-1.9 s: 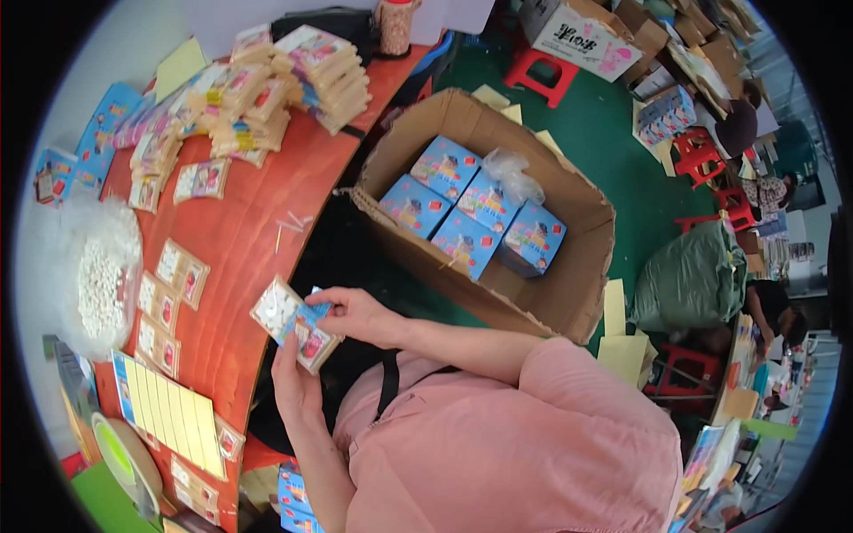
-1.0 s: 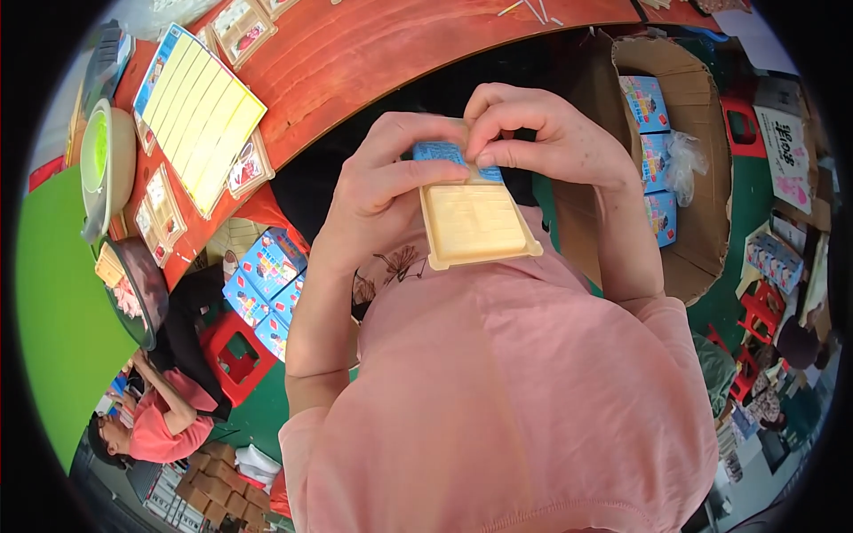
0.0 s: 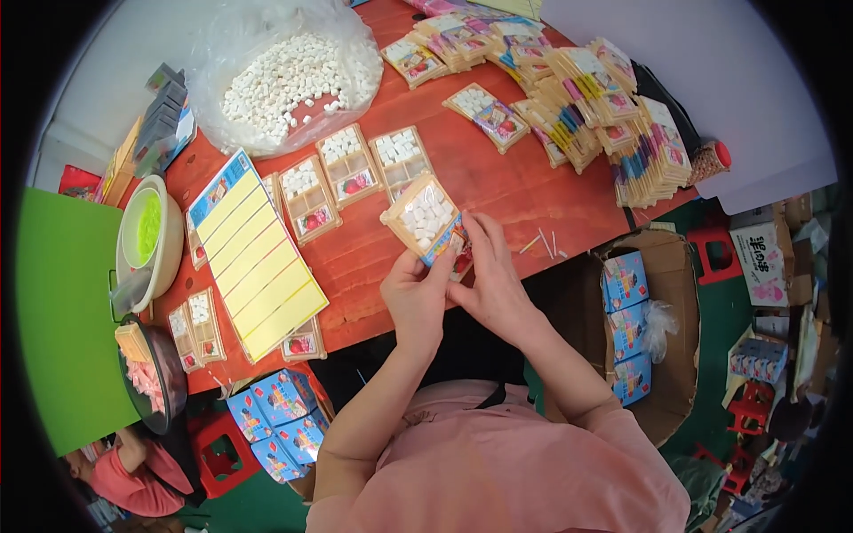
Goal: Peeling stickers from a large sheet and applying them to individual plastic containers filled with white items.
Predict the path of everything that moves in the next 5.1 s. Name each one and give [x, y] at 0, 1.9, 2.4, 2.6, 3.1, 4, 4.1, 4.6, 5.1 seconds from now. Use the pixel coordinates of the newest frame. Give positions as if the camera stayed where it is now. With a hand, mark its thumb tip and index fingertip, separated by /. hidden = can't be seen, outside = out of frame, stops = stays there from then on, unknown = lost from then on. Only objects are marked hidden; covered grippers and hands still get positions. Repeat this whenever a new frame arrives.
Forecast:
plastic candy tray: [429, 225] [469, 119] stops
plastic candy tray: [401, 160] [401, 160] [401, 160] [401, 160] [401, 160] [401, 160] [401, 160] [415, 234] [432, 248]
yellow sticker backing sheet: [256, 256] [276, 266] [284, 262] [283, 257] [290, 251] [247, 280] stops
blue label sticker: [219, 188] [182, 209] [186, 211] [182, 210] [187, 205] [295, 249] [292, 251] [335, 294] [390, 264]
left hand: [446, 251]/[439, 236] [184, 242]/[170, 236] [184, 243]/[174, 237] [183, 243]/[172, 239] [182, 246]/[172, 245] [292, 253]/[307, 243] [277, 260]/[288, 249] [324, 296]/[320, 286] [350, 280]/[348, 268]
right hand: [440, 285]/[466, 216] [185, 236]/[181, 232] [187, 234]/[183, 229] [186, 238]/[181, 234] [190, 211]/[192, 208] [321, 275]/[308, 270] [342, 224]/[332, 211] [406, 207]/[399, 186] [480, 179]/[423, 193]

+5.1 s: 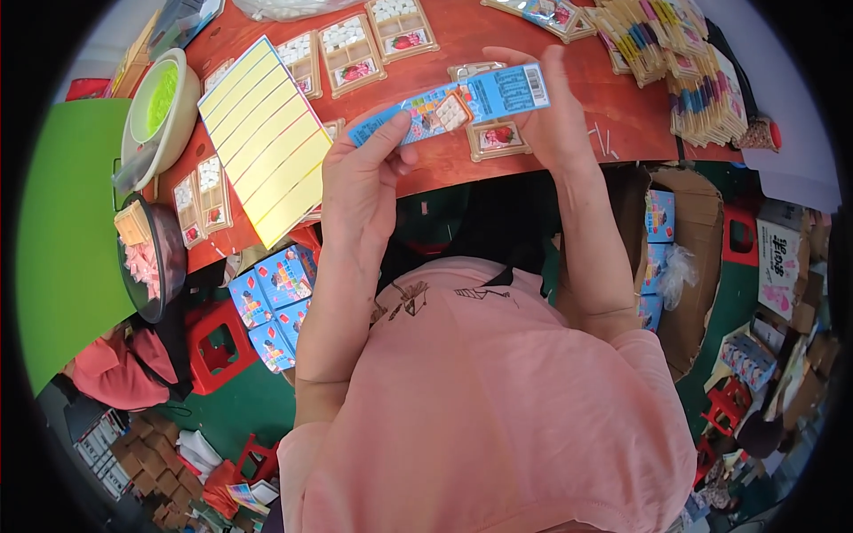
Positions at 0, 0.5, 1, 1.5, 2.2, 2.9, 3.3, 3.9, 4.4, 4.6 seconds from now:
plastic candy tray: [489, 112] [489, 112] [489, 112] [486, 147] [498, 202] [487, 224] [482, 306] [464, 303] [438, 225] [416, 182]
blue label sticker: [449, 107] [488, 104] [488, 110] [483, 149] [497, 199] [497, 228] [470, 280] [466, 281] [448, 242] [428, 196]
left hand: [401, 116]/[399, 107] [455, 104]/[446, 99] [454, 109]/[427, 94] [452, 146]/[435, 128] [464, 203]/[455, 203] [481, 234]/[484, 213] [458, 292]/[476, 283] [462, 296]/[468, 277] [452, 252]/[445, 225] [435, 205]/[425, 181]
right hand: [558, 48]/[489, 53] [535, 91]/[538, 64] [532, 99]/[528, 88] [509, 154]/[516, 133] [519, 198]/[529, 175] [526, 228]/[538, 183] [540, 278]/[529, 279] [484, 293]/[479, 267] [469, 233]/[465, 204] [434, 239]/[451, 157]

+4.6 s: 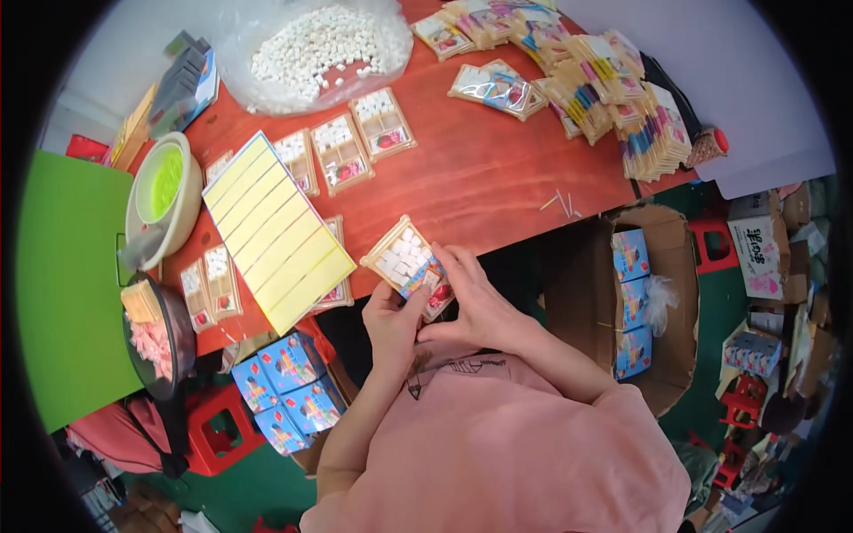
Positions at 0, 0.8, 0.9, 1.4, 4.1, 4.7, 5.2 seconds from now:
plastic candy tray: [412, 266] [500, 76] [505, 69] [516, 78] stops
plastic candy tray: [382, 124] [382, 124] [382, 124] [382, 124] [456, 155] [474, 159] [474, 159]
plastic candy tray: [332, 273] [332, 273] [332, 273] [332, 273] [332, 273] [336, 254] [421, 206]
multicolored sticker sheet: hidden hidden hidden hidden [202, 375] [229, 401] [226, 406]
blue label sticker: [421, 277] hidden hidden hidden [513, 82] stops
left hand: [428, 285]/[417, 265] [438, 266]/[430, 246] [416, 265]/[405, 246] [218, 205]/[204, 209] [161, 433]/[160, 406] [187, 454]/[186, 426] [194, 455]/[194, 429]
right hand: [431, 314]/[438, 241] [485, 89]/[515, 55] [479, 81]/[508, 51] [281, 181]/[274, 161] [434, 138]/[438, 122] [327, 267]/[319, 239] [412, 225]/[389, 199]

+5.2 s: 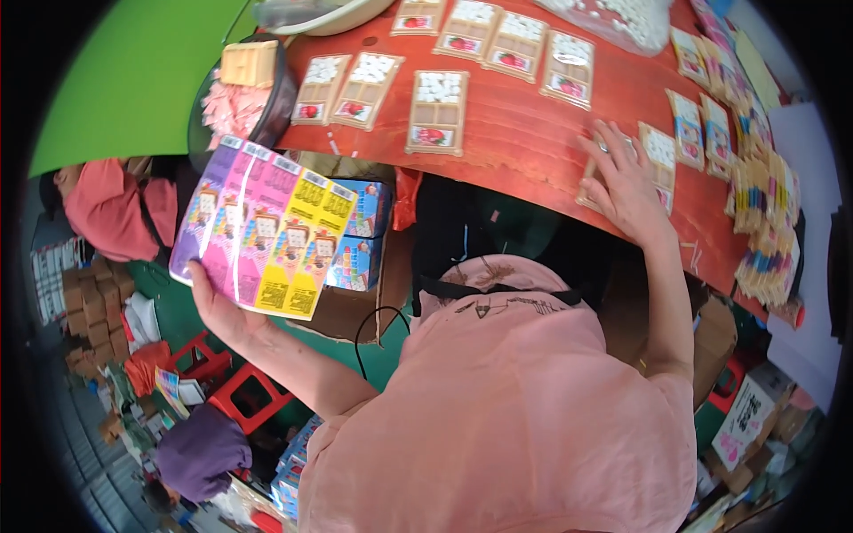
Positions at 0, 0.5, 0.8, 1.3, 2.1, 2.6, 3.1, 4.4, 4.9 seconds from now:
plastic candy tray: [437, 112] [467, 111] [547, 141] [553, 161] stops
multicolored sticker sheet: [260, 227] [270, 237] [312, 192] [447, 58] [469, 67] [491, 50] [573, 26] [460, 46] [463, 53]
blue label sticker: hidden hidden [286, 111] hidden hidden [639, 24] [634, 55] [495, 96] [502, 102]
left hand: [191, 267]/[207, 236] [209, 273]/[219, 249] [249, 222]/[253, 195] [370, 63]/[376, 25] [392, 128]/[398, 106] [316, 43]/[331, 15] outside [426, 119]/[433, 115] [431, 124]/[436, 120]
right hand: [579, 178]/[577, 141] [438, 132]/[442, 100] [519, 163]/[526, 122] [581, 65]/[533, 55] outside [702, 51]/[661, 22] [613, 83]/[587, 57] [436, 117]/[441, 108] [438, 118]/[439, 114]

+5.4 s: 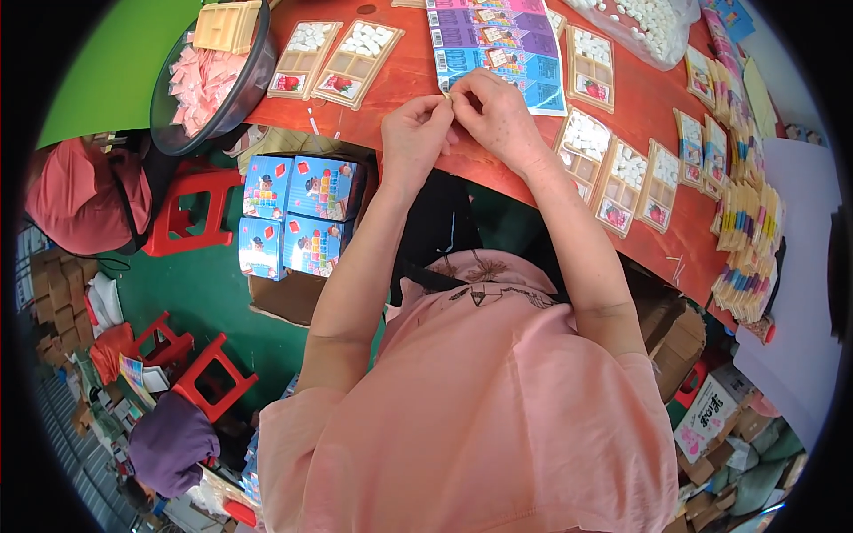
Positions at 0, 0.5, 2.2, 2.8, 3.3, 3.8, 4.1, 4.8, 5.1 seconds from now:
plastic candy tray: [581, 153] [581, 153] [581, 153] [581, 153] [581, 153] [549, 193] [536, 195] [571, 230] [566, 215]
multicolored sticker sheet: [497, 43] [501, 29] [541, 98] stops
blue label sticker: [522, 97] [657, 84] [559, 177] [566, 171] [564, 168] [534, 192] [523, 196] [544, 238] [537, 219]
left hand: [448, 103]/[454, 104] [436, 95]/[441, 101] [490, 148]/[492, 167] [521, 149]/[506, 133] [511, 144]/[503, 141] [484, 190]/[458, 174] [513, 195]/[508, 196] [529, 239]/[531, 230] [527, 221]/[526, 211]
right hand: [456, 98]/[461, 94] [710, 105]/[702, 99] [586, 182]/[589, 149] [601, 185]/[596, 175] [589, 192]/[581, 172] [563, 214]/[551, 193] [558, 213]/[548, 194] [562, 219]/[552, 203] [553, 229]/[548, 202]

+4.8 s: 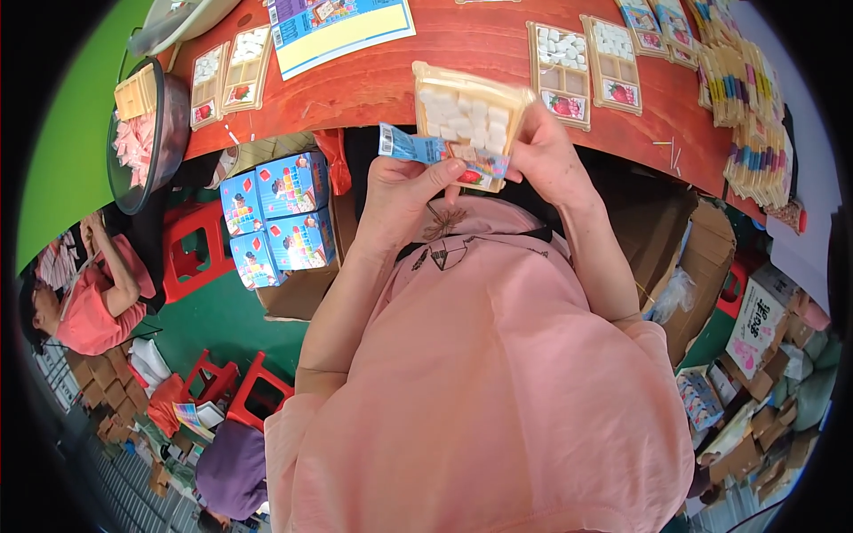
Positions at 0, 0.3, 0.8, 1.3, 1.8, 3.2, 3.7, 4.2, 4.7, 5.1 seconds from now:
plastic candy tray: [561, 75] [561, 75] [561, 75] [561, 75] [561, 75] [561, 75] [561, 75] [538, 73] stops
plastic candy tray: [467, 128] [458, 113] [462, 180] [495, 192] [482, 114] [476, 100] [667, 12] [674, 21] stops
multicolored sticker sheet: [339, 21] [339, 21] [339, 21] [339, 21] [339, 21] [339, 21] [339, 21] [339, 21] outside outside
blue label sticker: [450, 152] [436, 134] [438, 140] [452, 154] [449, 132] [488, 123] [665, 19] [674, 23] stops
left hand: [456, 162]/[458, 151] [446, 143]/[447, 134] [448, 175]/[423, 136] [426, 190]/[419, 143] [402, 146]/[387, 132] [484, 130]/[486, 104] [558, 106]/[556, 72] [554, 127]/[558, 94] [313, 55]/[297, 49] [311, 58]/[311, 58]
right hand: [487, 127]/[472, 114] [480, 142]/[466, 114] [482, 175]/[479, 146] [501, 184]/[490, 165] [490, 144]/[484, 115] [496, 133]/[524, 79] [652, 27]/[669, 15] [588, 63]/[592, 42] [407, 13]/outside [402, 23]/[400, 9]

